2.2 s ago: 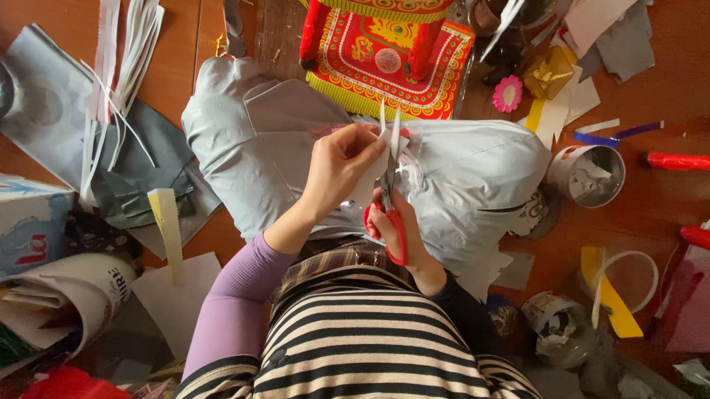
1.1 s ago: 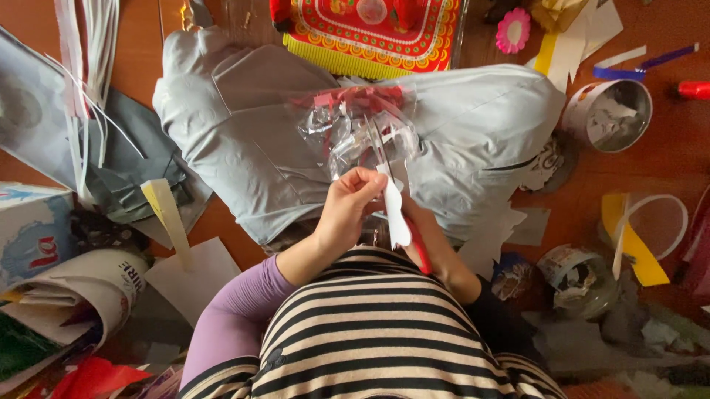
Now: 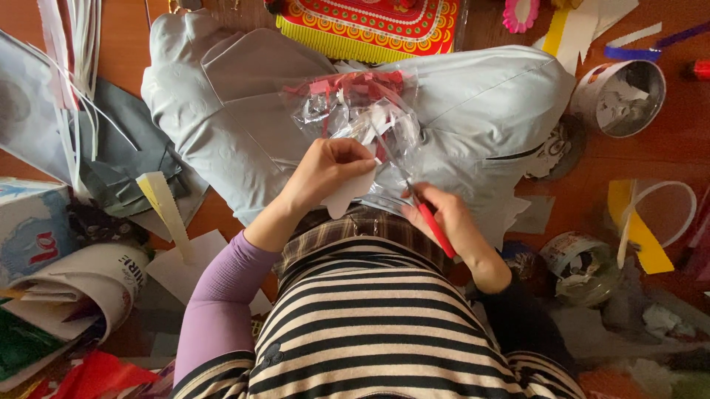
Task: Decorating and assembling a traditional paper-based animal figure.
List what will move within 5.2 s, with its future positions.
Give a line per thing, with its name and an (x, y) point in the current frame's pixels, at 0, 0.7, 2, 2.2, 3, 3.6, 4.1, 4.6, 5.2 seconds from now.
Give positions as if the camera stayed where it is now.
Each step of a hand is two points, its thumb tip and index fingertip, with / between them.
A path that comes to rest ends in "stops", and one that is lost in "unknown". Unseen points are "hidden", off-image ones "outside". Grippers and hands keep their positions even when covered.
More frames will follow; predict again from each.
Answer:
red-handled scissors: (415, 196) (422, 176) (405, 194) (403, 190) stops
white paper cutout: (349, 188) (359, 180) (378, 162) (377, 170) stops
right hand: (403, 211)/(406, 198) (406, 187)/(409, 178) (388, 208)/(389, 195) (390, 205)/(391, 193) (390, 209)/(391, 195) (389, 203)/(391, 194) (391, 203)/(393, 195) (387, 207)/(387, 193) (393, 202)/(395, 197)

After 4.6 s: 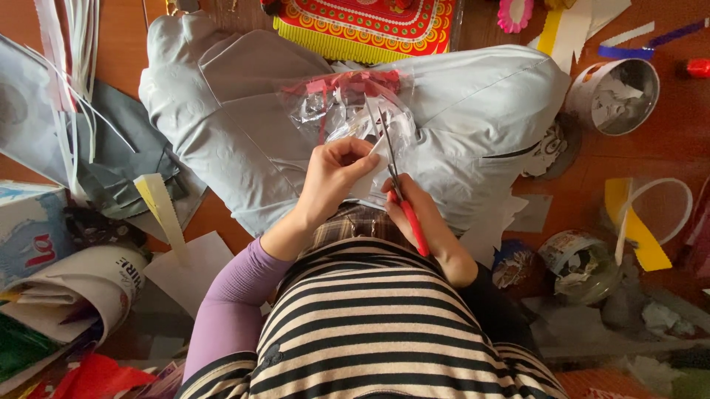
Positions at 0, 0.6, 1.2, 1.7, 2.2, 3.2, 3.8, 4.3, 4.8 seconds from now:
white paper cutout: (372, 170) (372, 171) (373, 162) (374, 167) (373, 168) (374, 165) (377, 160) (376, 157) (379, 154)

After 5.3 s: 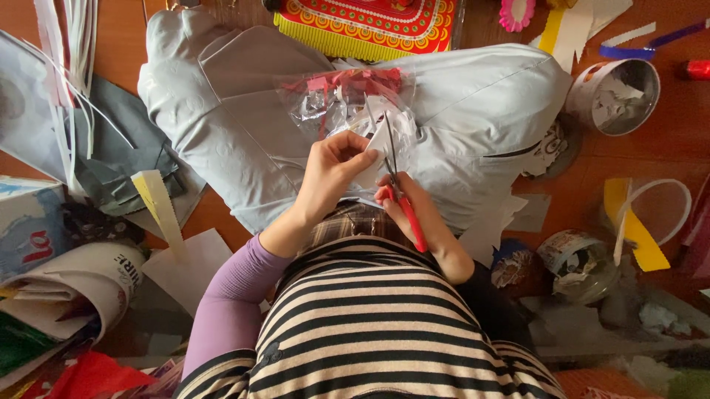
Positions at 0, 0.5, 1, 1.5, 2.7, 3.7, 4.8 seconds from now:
white paper cutout: (378, 149) (380, 157) (386, 155) (380, 124) (383, 118) (391, 124) (380, 119)
left hand: (374, 153)/(373, 153) (379, 161)/(376, 161) (373, 168)/(367, 167) (372, 152)/(371, 154) stops
right hand: (382, 202)/(379, 185) (387, 197)/(388, 191) (394, 195)/(394, 186) (386, 200)/(383, 184) (386, 199)/(386, 187) (395, 199)/(396, 194) (390, 197)/(392, 192)

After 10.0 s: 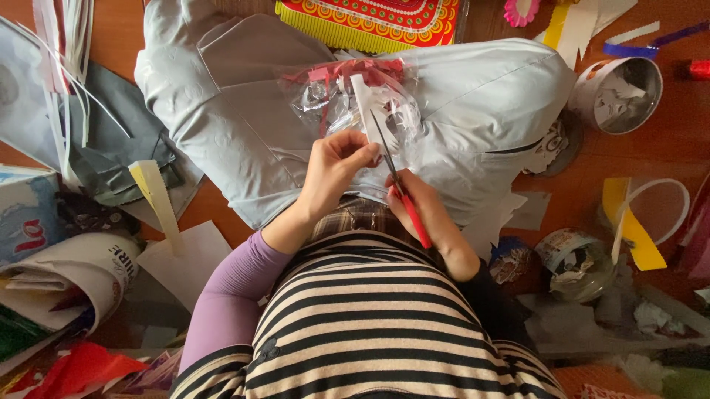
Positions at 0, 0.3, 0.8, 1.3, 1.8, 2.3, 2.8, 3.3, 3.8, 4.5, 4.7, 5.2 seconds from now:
red-handled scissors: (397, 182) (398, 182) (401, 188) (432, 167) (428, 155) (435, 154) (421, 157) (420, 167) (411, 151) (415, 176) (405, 171) (400, 167)
white paper cutout: (367, 116) (378, 120) (378, 122) (372, 126) (374, 131) (371, 132) (354, 116) (385, 141) (384, 148) (363, 104) (368, 120) (377, 128)
left hand: (373, 146)/(375, 150) (376, 152)/(375, 155) (373, 155)/(373, 160) (371, 155)/(371, 158) (376, 160)/(378, 162) (376, 162)/(379, 163) (361, 144)/(360, 150) (383, 164)/(382, 164) (379, 157)/(380, 150) (354, 110)/(359, 107) (373, 125)/(377, 121) (374, 130)/(378, 134)
right hand: (386, 194)/(388, 185) (387, 198)/(389, 186) (393, 200)/(394, 189) (401, 189)/(415, 162) (394, 173)/(408, 152) (397, 174)/(411, 151) (394, 173)/(407, 151) (396, 165)/(410, 144) (403, 175)/(414, 149) (402, 196)/(409, 179) (390, 186)/(395, 167) (393, 181)/(394, 170)

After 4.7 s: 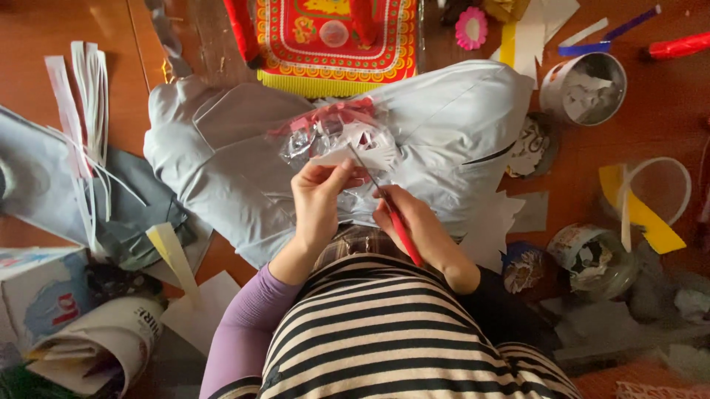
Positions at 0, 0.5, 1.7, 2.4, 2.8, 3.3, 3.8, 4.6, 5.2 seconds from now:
red-handled scissors: (385, 198) (383, 194) (386, 201) (381, 204) (380, 198) (380, 199) (384, 203) (432, 231) (502, 257)
white paper cutout: (342, 158) (353, 163) (354, 163) (362, 154) (381, 171) (380, 171) (374, 179) (362, 166) (381, 170)
left hand: (347, 162)/(350, 158) (350, 166)/(355, 168) (346, 162)/(349, 166) (329, 154)/(332, 155) (347, 166)/(349, 167) (347, 165)/(349, 166) (347, 164)/(346, 169) (337, 164)/(336, 164) (351, 160)/(349, 157)
right hand: (374, 215)/(375, 196) (378, 209)/(377, 198) (383, 212)/(383, 208) (374, 217)/(371, 204) (374, 212)/(374, 202) (375, 213)/(373, 201) (378, 216)/(377, 207) (433, 252)/(432, 242) (497, 258)/(505, 258)

